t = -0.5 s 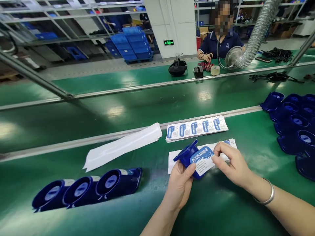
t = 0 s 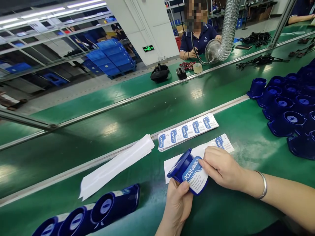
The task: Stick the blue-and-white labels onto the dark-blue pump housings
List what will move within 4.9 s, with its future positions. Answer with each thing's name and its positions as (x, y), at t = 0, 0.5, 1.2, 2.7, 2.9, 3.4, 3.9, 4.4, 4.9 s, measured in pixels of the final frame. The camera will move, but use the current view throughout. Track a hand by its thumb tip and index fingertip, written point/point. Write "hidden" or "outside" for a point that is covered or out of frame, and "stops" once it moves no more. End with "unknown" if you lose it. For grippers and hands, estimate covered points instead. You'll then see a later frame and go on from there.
dark-blue pump housing: (188, 173) (185, 173) (201, 168) (198, 166) (198, 166) (198, 176) (199, 170) (195, 181) (196, 174)
blue-and-white label: (195, 176) (190, 178) (199, 170) (196, 168) (196, 169) (197, 181) (197, 173) (194, 185) (192, 177)
left hand: (188, 179)/(185, 158) (176, 175)/(186, 161) (191, 162)/(204, 159) (210, 175)/(195, 157) (201, 173)/(197, 156) (194, 166)/(198, 161) (210, 174)/(197, 158) (191, 165)/(197, 163) (204, 175)/(199, 161)
right hand: (202, 162)/(213, 173) (200, 159)/(203, 159) (205, 151)/(198, 145) (203, 155)/(198, 142) (204, 160)/(197, 145) (206, 174)/(196, 154) (207, 164)/(199, 147) (205, 184)/(192, 165) (206, 175)/(194, 156)

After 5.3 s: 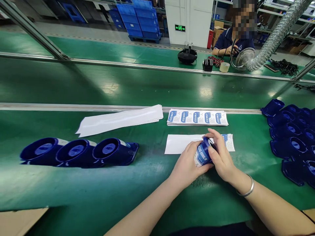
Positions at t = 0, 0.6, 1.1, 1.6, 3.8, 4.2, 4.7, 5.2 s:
dark-blue pump housing: (205, 152) (207, 151) (144, 153) (128, 148) hidden (127, 148) stops
blue-and-white label: (201, 155) (206, 150) hidden hidden hidden hidden hidden (136, 138)
dark-blue pump housing: (273, 108) (273, 108) (273, 108) (273, 108) (259, 96) (198, 136) (191, 143) (194, 148)
blue-and-white label: (227, 142) (227, 142) (227, 142) (226, 144) hidden (197, 116) (216, 140) (216, 156)
white label backing strip: (199, 144) (199, 144) (199, 144) (202, 144) (122, 121) stops
dark-blue pump housing: (115, 151) (115, 151) (115, 151) (93, 154) hidden (93, 151) stops
dark-blue pump housing: (77, 153) (77, 153) (77, 153) (49, 161) hidden (55, 156) stops
dark-blue pump housing: (43, 151) (43, 151) (43, 151) (5, 158) hidden (19, 153) stops
left hand: (212, 164)/(206, 143) (212, 168)/(204, 140) (149, 150)/(135, 141) (185, 147)/(177, 128) (223, 166)/(224, 154) (188, 124)/(197, 122) (188, 137)/(196, 136) (195, 143)/(199, 141)
right hand: (209, 148)/(209, 131) (220, 135)/(211, 130) (211, 140)/(207, 134) (220, 136)/(220, 131) (257, 99)/(274, 75) (202, 149)/(210, 126) (216, 139)/(221, 126) (218, 156)/(219, 153)

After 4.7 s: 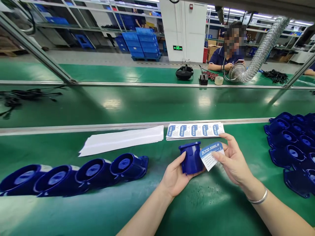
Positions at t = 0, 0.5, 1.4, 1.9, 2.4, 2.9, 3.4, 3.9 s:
dark-blue pump housing: (191, 158) (194, 163) (189, 156) (189, 160) (186, 163) (186, 162) (190, 163) (192, 161)
blue-and-white label: (212, 155) (214, 175) (220, 214) (221, 216) (228, 216) (214, 229) (219, 204) (218, 177)
left hand: (187, 152)/(195, 150) (194, 159)/(198, 156) (183, 149)/(196, 151) (181, 150)/(202, 153) (180, 150)/(204, 156) (180, 150)/(204, 155) (183, 151)/(202, 156) (186, 153)/(199, 154)
right hand: (213, 154)/(217, 140) (215, 171)/(217, 168) (223, 221)/(222, 205) (227, 226)/(224, 206) (232, 218)/(228, 202) outside/(218, 224) (220, 205)/(220, 195) (218, 177)/(219, 171)

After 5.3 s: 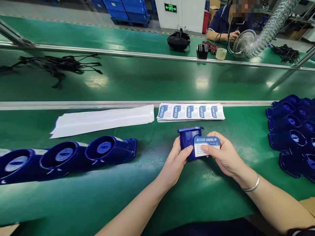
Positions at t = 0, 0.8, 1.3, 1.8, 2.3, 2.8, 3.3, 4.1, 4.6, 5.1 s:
dark-blue pump housing: (191, 143) (191, 143) (191, 142) (191, 142) (191, 143) (191, 142) (191, 142) (191, 142) (188, 143) (183, 145)
blue-and-white label: (206, 146) (206, 146) (206, 146) (206, 146) (206, 146) (206, 146) (206, 146) (206, 146) (202, 146) (196, 149)
left hand: (192, 144)/(192, 136) (192, 143)/(192, 135) (192, 143)/(192, 135) (193, 142)/(192, 134) (192, 142)/(192, 135) (193, 143)/(192, 135) (198, 148)/(192, 137) (198, 149)/(191, 136) (193, 142)/(186, 133) (189, 138)/(184, 129)
right hand: (203, 147)/(208, 144) (202, 147)/(207, 144) (202, 147)/(208, 144) (203, 147)/(208, 144) (203, 146)/(207, 143) (203, 148)/(208, 144) (203, 147)/(207, 143) (202, 146)/(206, 143) (199, 149)/(204, 143) (192, 162)/(200, 145)

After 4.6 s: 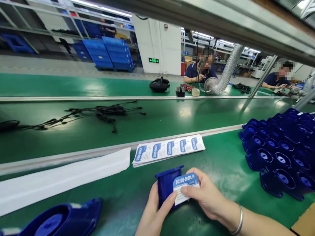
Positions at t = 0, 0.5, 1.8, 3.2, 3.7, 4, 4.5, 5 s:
dark-blue pump housing: (170, 187) (166, 191) (170, 192) (186, 193) (186, 191) (186, 190) (182, 196) (182, 190)
blue-and-white label: (186, 187) (179, 194) (182, 193) (181, 197) (182, 193) (182, 193) (178, 200) (179, 193)
left hand: (175, 186)/(169, 175) (170, 182)/(166, 171) (176, 196)/(173, 175) (174, 184)/(192, 188) (181, 189)/(183, 180) (193, 205)/(181, 177) (176, 183)/(185, 182) (192, 199)/(184, 179)
right hand: (180, 193)/(188, 183) (174, 213)/(184, 187) (193, 181)/(204, 195) (196, 174)/(187, 164) (192, 172)/(193, 161) (193, 171)/(193, 160) (190, 184)/(190, 163) (193, 179)/(190, 162)

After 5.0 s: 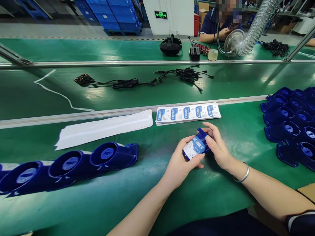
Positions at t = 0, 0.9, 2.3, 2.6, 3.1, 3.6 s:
dark-blue pump housing: (196, 146) (196, 148) (199, 149) (197, 152) (197, 150) (199, 147)
blue-and-white label: (194, 147) (193, 152) (196, 153) (190, 155) (193, 151) (194, 148)
left hand: (205, 153)/(197, 138) (202, 150)/(198, 138) (206, 156)/(199, 140) (197, 144)/(201, 142) (204, 156)/(202, 143) (203, 171)/(202, 137)
right hand: (207, 138)/(204, 125) (207, 146)/(203, 129) (202, 144)/(200, 126) (198, 144)/(194, 133) (202, 140)/(197, 131) (208, 134)/(200, 128)

